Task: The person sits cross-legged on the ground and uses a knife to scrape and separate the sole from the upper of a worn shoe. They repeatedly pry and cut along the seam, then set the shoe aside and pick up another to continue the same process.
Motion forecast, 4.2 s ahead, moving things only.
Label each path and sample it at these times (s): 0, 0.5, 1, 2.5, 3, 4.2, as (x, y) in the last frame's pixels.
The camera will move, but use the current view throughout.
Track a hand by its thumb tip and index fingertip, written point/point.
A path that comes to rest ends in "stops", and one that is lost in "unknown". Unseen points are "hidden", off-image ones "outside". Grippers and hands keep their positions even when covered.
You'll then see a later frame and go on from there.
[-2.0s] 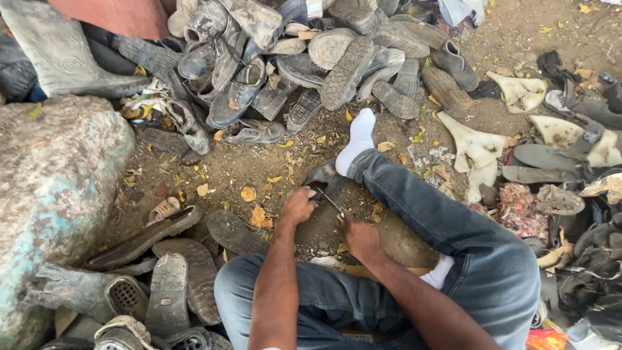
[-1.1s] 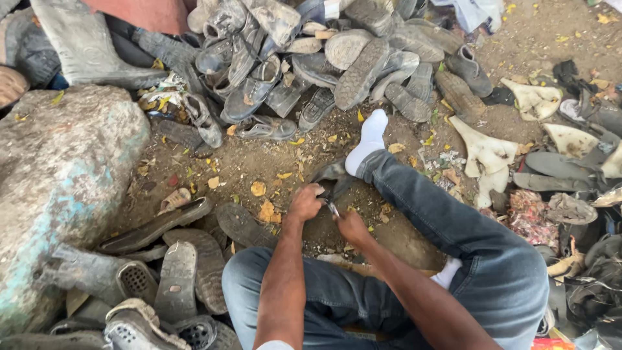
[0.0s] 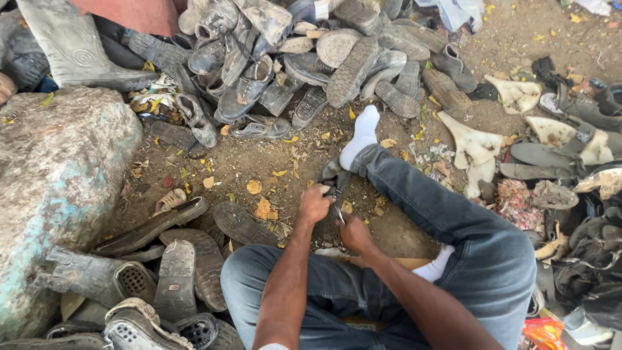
knife: (338, 212) hidden hidden (361, 195) (329, 191) (444, 185)
worn black shoe with ribbed sole: (333, 182) (331, 193) (332, 195) (332, 200) (337, 203) (325, 203)
left hand: (332, 197)/(331, 191) (336, 200)/(333, 190) (336, 201)/(337, 194) (321, 241)/(321, 241) (321, 241)/(322, 240) (355, 241)/(354, 240)
right hand: (336, 220)/(337, 219) (330, 233)/(333, 234) (329, 247)/(331, 247) (356, 222)/(364, 221) (331, 215)/(337, 207) (433, 205)/(427, 211)

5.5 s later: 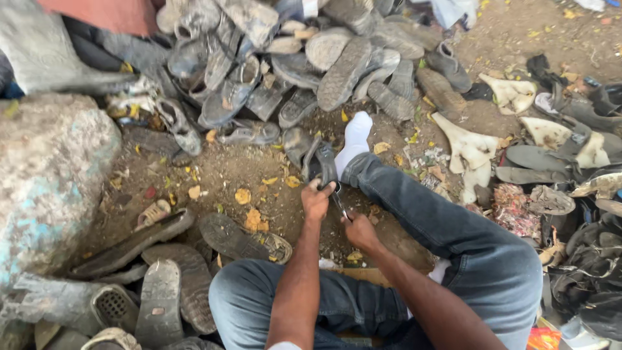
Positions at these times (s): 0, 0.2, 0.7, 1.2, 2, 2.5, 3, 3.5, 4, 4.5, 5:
knife: (341, 207) (337, 204) (327, 212) (325, 211) (339, 205) (333, 207) (325, 213) (323, 220) (316, 223) (310, 214) (310, 243)
worn black shoe with ribbed sole: (311, 158) (312, 160) (310, 164) (310, 161) (288, 199) (287, 205) (286, 207) (285, 200) (287, 204) (290, 205) (291, 199)
left hand: (336, 179)/(332, 177) (335, 178)/(331, 176) (322, 167)/(317, 165) (331, 174)/(329, 171) (326, 188)/(318, 187) (325, 191)/(318, 190) (320, 187)/(317, 185) (307, 181)/(307, 181) (304, 181)/(304, 182) (288, 178)/(287, 178) (305, 185)/(294, 177)
right hand: (340, 211)/(339, 209) (334, 211)/(334, 209) (324, 215)/(325, 214) (320, 208)/(320, 206) (345, 213)/(346, 209) (332, 212)/(332, 208) (325, 224)/(327, 228) (322, 234)/(322, 236) (316, 232)/(317, 229) (314, 231)/(313, 233) (318, 249)/(316, 246)

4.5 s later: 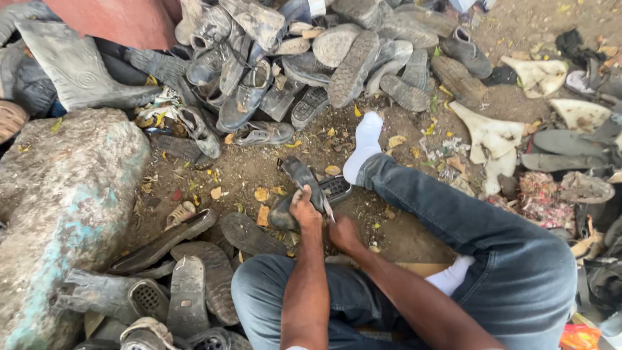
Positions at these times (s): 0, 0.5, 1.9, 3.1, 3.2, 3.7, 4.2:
knife: (328, 211) (330, 239) hidden (341, 260) (336, 260) (333, 233) (330, 208)
worn black shoe with ribbed sole: (307, 202) (308, 196) (343, 202) (348, 207) (347, 205) (335, 203) (339, 205)
dusty black shoe upper: hidden hidden (337, 185) (329, 189) (326, 187) (310, 176) (310, 180)
left hand: (304, 175)/(303, 176) (321, 182)/(311, 175) (351, 199)/(348, 199) (324, 188)/(326, 188) (322, 187)/(324, 186) (317, 205)/(298, 192) (311, 209)/(298, 197)
right hand: (333, 227)/(333, 229) (338, 245)/(336, 242) (358, 231)/(359, 230) (335, 269)/(334, 275) (332, 270)/(331, 273) (345, 221)/(342, 206) (334, 230)/(335, 208)

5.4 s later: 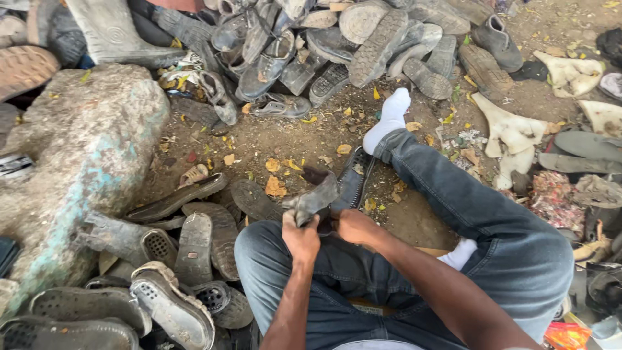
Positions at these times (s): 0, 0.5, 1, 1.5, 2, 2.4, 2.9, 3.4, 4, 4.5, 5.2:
knife: hidden (374, 213) (363, 220) (357, 237) (357, 230) (431, 85) (420, 56) (362, 184) (357, 155) (413, 85) (368, 166)
worn black shoe with ribbed sole: (350, 185) (377, 172) (377, 172) (344, 186) hidden hidden hidden hidden hidden hidden hidden
dusty black shoe upper: (315, 194) (262, 203) (523, 246) hidden hidden hidden hidden hidden hidden hidden hidden
dusty gray shoe with treaded sole: (378, 47) (378, 47) (378, 47) (378, 47) (378, 47) (378, 47) (381, 55) (326, 150) (308, 155) (312, 156) (345, 161)
dark worn shoe: hidden hidden hidden hidden hidden hidden hidden hidden (340, 182) (354, 116) (330, 99)
left hand: (318, 213)/(304, 208) (269, 200)/(252, 197) (509, 243)/(521, 224) (326, 195)/(324, 182) (236, 219)/(239, 203) (333, 176)/(322, 166) (346, 182)/(338, 170) (327, 170)/(318, 176) (315, 178)/(309, 176) (324, 173)/(321, 180) (350, 177)/(350, 175)
right hand: (332, 232)/(332, 222) (395, 243)/(389, 222) (370, 240)/(365, 222) (375, 260)/(368, 244) (371, 247)/(368, 229) (415, 100)/(407, 101) (392, 63)/(392, 61) (338, 204)/(343, 212) (337, 179)/(353, 181) (369, 111)/(376, 108) (378, 185)/(384, 184)

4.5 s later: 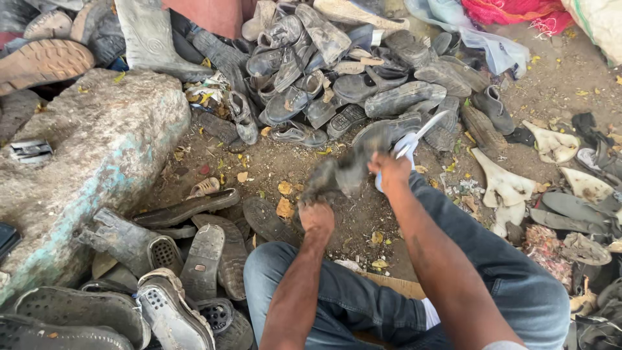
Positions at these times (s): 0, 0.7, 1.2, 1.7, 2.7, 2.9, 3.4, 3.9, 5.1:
knife: (420, 134) (369, 202) (363, 208) (356, 215) (357, 237) (362, 245) (360, 251) (370, 255) hidden
dusty gray shoe with treaded sole: (322, 185) (353, 194) (361, 196) (360, 197) (359, 197) (362, 199) (365, 205) (375, 209) (387, 217)
dark worn shoe: (363, 154) (345, 135) stops
left hand: (325, 204)/(321, 211) (351, 211)/(350, 208) (352, 220)/(352, 221) (347, 220)/(346, 221) (345, 219)/(343, 213) (351, 226)/(349, 220) (360, 233)/(357, 227) (374, 240)/(374, 236) (391, 225)/(390, 221)
right hand: (378, 151)/(384, 150) (378, 222)/(382, 221) (374, 230)/(373, 229) (369, 247)/(372, 231) (360, 248)/(362, 247) (360, 247)/(359, 249) (360, 259)/(358, 263) (368, 272)/(369, 270) (357, 270)/(352, 271)

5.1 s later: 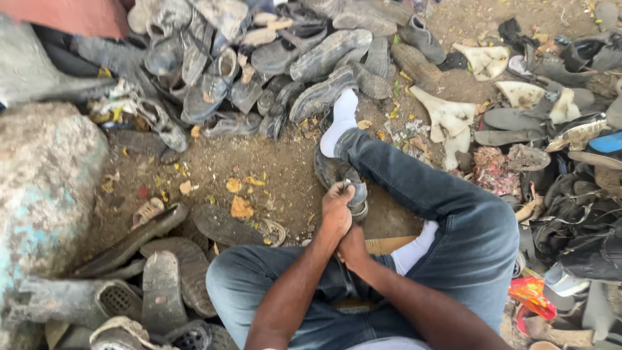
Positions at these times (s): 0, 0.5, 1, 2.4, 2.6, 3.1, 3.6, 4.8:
knife: hidden (357, 234) (349, 202) (325, 222) (333, 221) (337, 209) (329, 211) (327, 249)
dusty gray shoe with treaded sole: (341, 183) (343, 183) (300, 198) (299, 197) (297, 196) (314, 195) (314, 195) (322, 189)
left hand: (353, 185)/(352, 182) (343, 206)/(345, 209) (340, 177)/(335, 172) (320, 169)/(316, 165) (324, 202)/(311, 184) (327, 175)/(312, 172) (319, 174)/(314, 173) (339, 228)/(319, 223)
right hand: (335, 236)/(331, 239) (356, 243)/(355, 245) (346, 206)/(347, 210) (329, 234)/(326, 229) (329, 224)/(328, 216) (339, 221)/(338, 215) (335, 234)/(340, 235) (324, 255)/(321, 256)

